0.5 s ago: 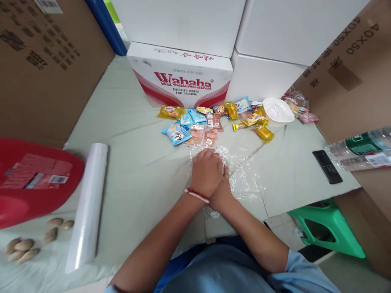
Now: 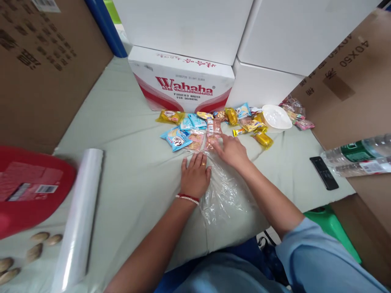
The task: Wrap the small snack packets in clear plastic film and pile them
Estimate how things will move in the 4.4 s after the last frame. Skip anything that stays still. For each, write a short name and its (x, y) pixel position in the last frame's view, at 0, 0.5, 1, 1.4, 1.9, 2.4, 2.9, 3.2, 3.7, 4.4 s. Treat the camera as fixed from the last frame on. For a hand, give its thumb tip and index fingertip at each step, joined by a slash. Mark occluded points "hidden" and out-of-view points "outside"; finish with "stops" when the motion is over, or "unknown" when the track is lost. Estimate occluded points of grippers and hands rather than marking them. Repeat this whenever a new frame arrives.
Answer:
clear plastic film sheet: (224, 189) (228, 183) (221, 191) (222, 194) (225, 187) (222, 190) (220, 191) (225, 188) (225, 183) (223, 168)
pink snack packet: (212, 142) (241, 121) (221, 177) (223, 175) (223, 175) hidden hidden hidden hidden hidden
pink snack packet: (195, 141) (195, 141) (195, 141) (195, 142) (214, 130) (223, 173) (221, 175) (224, 177) stops
left hand: (209, 167)/(208, 155) (216, 171)/(209, 155) (207, 168)/(208, 157) (207, 169)/(208, 157) (208, 167)/(208, 156) (209, 167)/(207, 156) (204, 169)/(204, 156) (196, 201)/(206, 191) (192, 216)/(194, 213) (210, 186)/(216, 178)
right hand: (212, 145)/(218, 141) (235, 123)/(236, 113) (224, 180)/(215, 173) (206, 145)/(193, 138) (221, 138)/(216, 129) (228, 180)/(221, 165) (226, 182)/(219, 167) (242, 192)/(236, 175) (255, 199)/(250, 198) (233, 150)/(231, 147)

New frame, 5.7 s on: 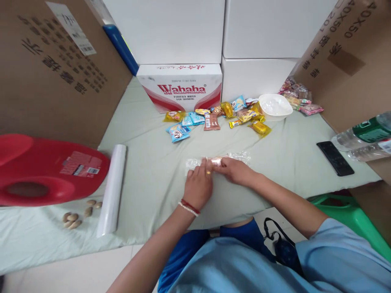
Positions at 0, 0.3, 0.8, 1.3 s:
clear plastic film sheet: (219, 163) (215, 163) (214, 164) (217, 171)
pink snack packet: (216, 163) (213, 164) (214, 164) (217, 171)
left hand: (209, 179)/(212, 165) (207, 173)/(205, 162) (211, 170)/(212, 162) (213, 174)/(214, 167)
right hand: (218, 173)/(215, 171) (221, 171)/(211, 158) (221, 169)/(210, 159) (231, 167)/(223, 157)

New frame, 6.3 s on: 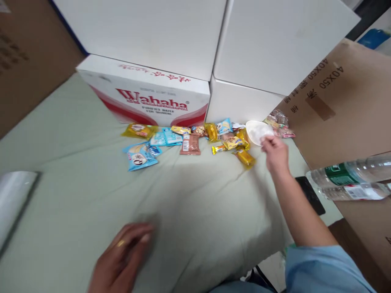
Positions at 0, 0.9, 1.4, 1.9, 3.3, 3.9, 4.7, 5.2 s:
clear plastic film sheet: (264, 135) (189, 189) (193, 187) (189, 179) (189, 187) (184, 200) (206, 200) (196, 186)
right hand: (262, 139)/(261, 138) (200, 186)/(200, 185) (200, 186)/(203, 186) (210, 181)/(214, 181) (209, 180)/(210, 182) (184, 183)/(182, 171) unknown

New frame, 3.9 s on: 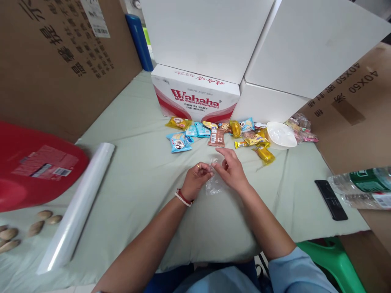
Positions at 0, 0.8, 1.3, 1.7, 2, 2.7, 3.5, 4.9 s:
clear plastic film sheet: (214, 178) (233, 180) (224, 169) (215, 161) (218, 166) (234, 170) (237, 164) (230, 166)
left hand: (216, 173)/(209, 172) (213, 172)/(216, 167) (217, 178)/(213, 181) (216, 171)/(212, 174) (217, 178)/(214, 173) (207, 171)/(201, 170) (213, 170)/(213, 171) (218, 183)/(214, 182)

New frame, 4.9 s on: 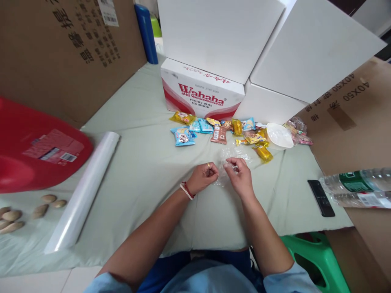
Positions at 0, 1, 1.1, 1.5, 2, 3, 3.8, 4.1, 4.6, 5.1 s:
clear plastic film sheet: (232, 161) (236, 161) (237, 160) (234, 161) (228, 166) (229, 171) (220, 186) (217, 183) (217, 194) (216, 191)
left hand: (221, 176)/(216, 176) (220, 171)/(216, 175) (219, 169)/(217, 176) (219, 168)/(217, 171) (215, 162)/(211, 169) (205, 156)/(205, 158) (202, 164)/(201, 174) (189, 170)/(189, 181) (213, 169)/(208, 162) (173, 151)/(176, 155)
right hand: (225, 165)/(228, 160) (223, 166)/(221, 166) (218, 169)/(215, 168) (221, 172)/(220, 168) (227, 168)/(227, 169) (238, 168)/(237, 171) (234, 189)/(239, 179) (241, 162)/(240, 165) (236, 170)/(236, 173) (243, 167)/(244, 173)

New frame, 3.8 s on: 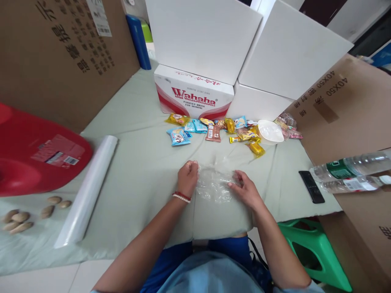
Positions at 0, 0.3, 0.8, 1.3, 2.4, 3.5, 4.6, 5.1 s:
clear plastic film sheet: (215, 181) (212, 177) (212, 188) (212, 186) (212, 182) (210, 188) (207, 184) hidden
blue snack packet with cartoon face: (179, 137) (179, 137) (179, 137) (179, 137) (179, 137) (206, 151) (214, 174) (214, 174)
left hand: (197, 161)/(196, 171) (185, 167)/(185, 178) (207, 165)/(203, 159) (169, 151)/(172, 155) (198, 167)/(193, 154) stops
right hand: (228, 182)/(233, 173) (233, 157)/(233, 160) (228, 164)/(229, 167) (236, 162)/(238, 168) (229, 186)/(229, 173) (205, 158)/(199, 142) (208, 136)/(207, 133) (205, 138)/(202, 136)

